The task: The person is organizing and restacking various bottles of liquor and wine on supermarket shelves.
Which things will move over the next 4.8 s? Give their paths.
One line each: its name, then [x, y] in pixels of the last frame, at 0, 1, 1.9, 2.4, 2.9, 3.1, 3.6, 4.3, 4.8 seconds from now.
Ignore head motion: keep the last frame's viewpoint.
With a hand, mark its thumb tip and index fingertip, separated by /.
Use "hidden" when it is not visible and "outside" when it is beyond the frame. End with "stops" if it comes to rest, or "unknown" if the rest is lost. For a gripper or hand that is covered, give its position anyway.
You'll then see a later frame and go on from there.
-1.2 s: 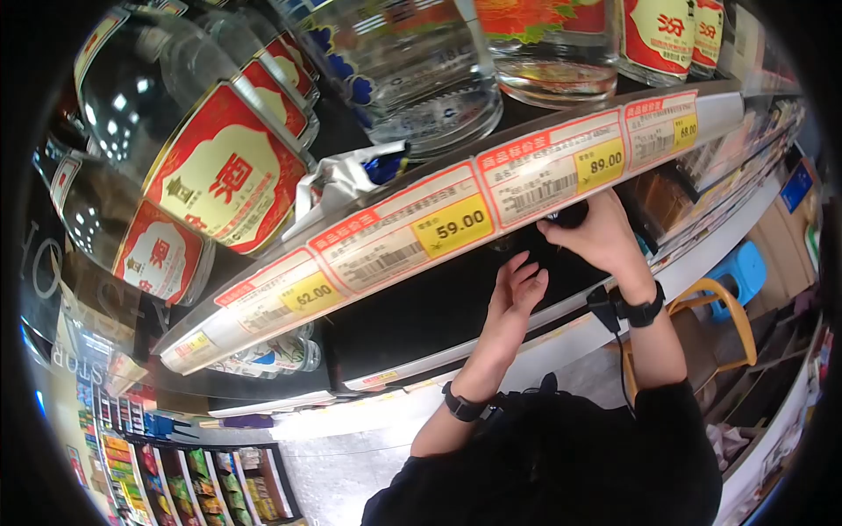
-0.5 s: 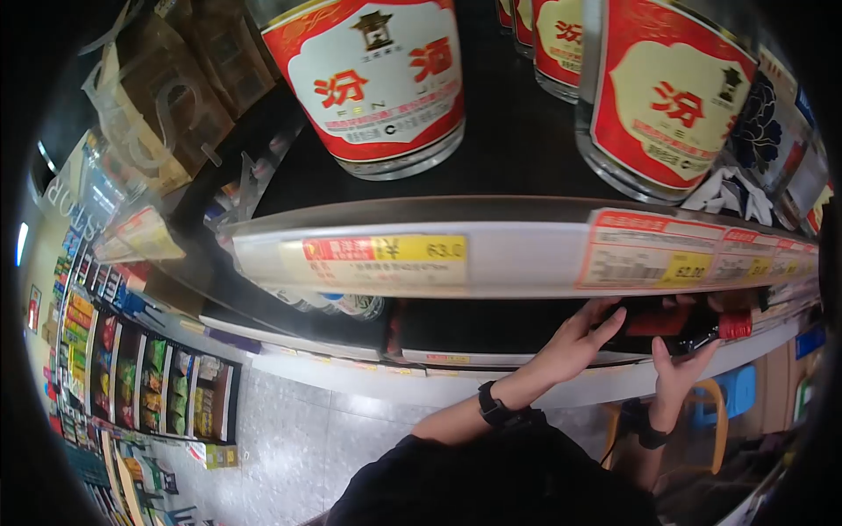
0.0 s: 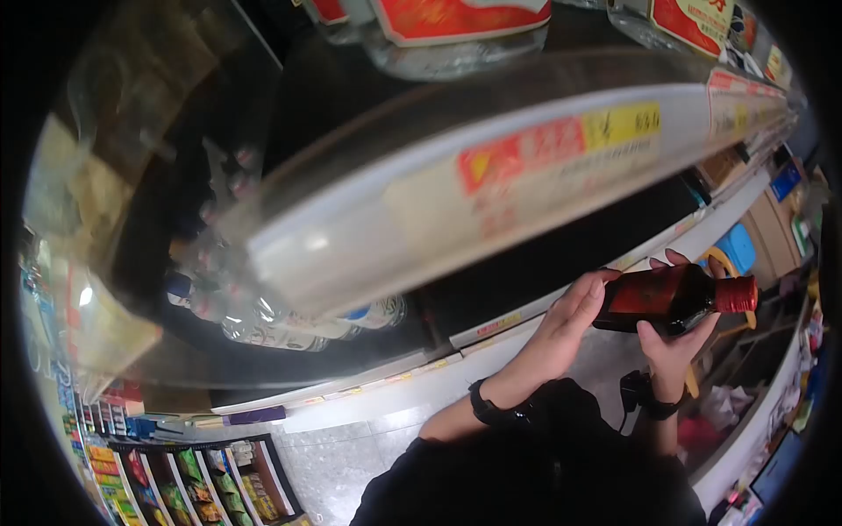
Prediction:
dark liquor bottle with red cap and red label: [662, 299] [400, 523] [202, 386] [217, 370] [234, 352] [239, 349] stops
left hand: [595, 279]/[620, 274] [362, 485]/[399, 470] [212, 436]/[222, 389] [216, 419]/[233, 374] [217, 388]/[240, 351] [217, 385]/[240, 346] [220, 377]/[241, 340] [496, 473]/[505, 469] [597, 412]/[597, 415]
right hand: [638, 324]/[709, 254] [395, 515]/[476, 495] [209, 387]/[208, 357] [223, 374]/[233, 345] [253, 366]/[261, 350] [253, 363]/[259, 349] [262, 370]/[264, 362] [552, 454]/[561, 447] [633, 407]/[638, 401]

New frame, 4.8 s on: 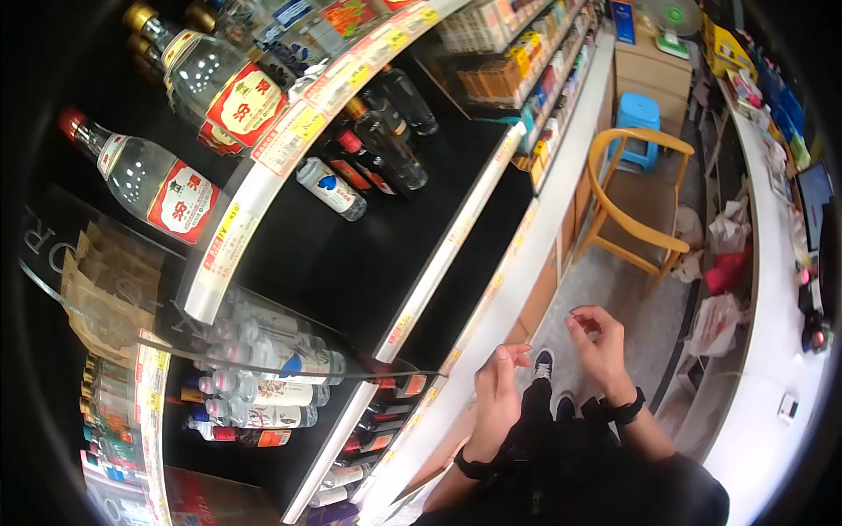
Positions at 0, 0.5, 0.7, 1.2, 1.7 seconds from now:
gold-capped bottle with holographic label: [391, 150] [401, 150] [405, 151] [415, 151] [440, 127]
left hand: [502, 347]/[527, 350] [457, 254]/[473, 254] [443, 232]/[462, 233] [429, 184]/[442, 185] [416, 201]/[410, 199]
right hand: [572, 321]/[576, 312] [400, 151]/[407, 115] [383, 132]/[383, 115] [394, 117]/[388, 111] [458, 112]/[455, 106]

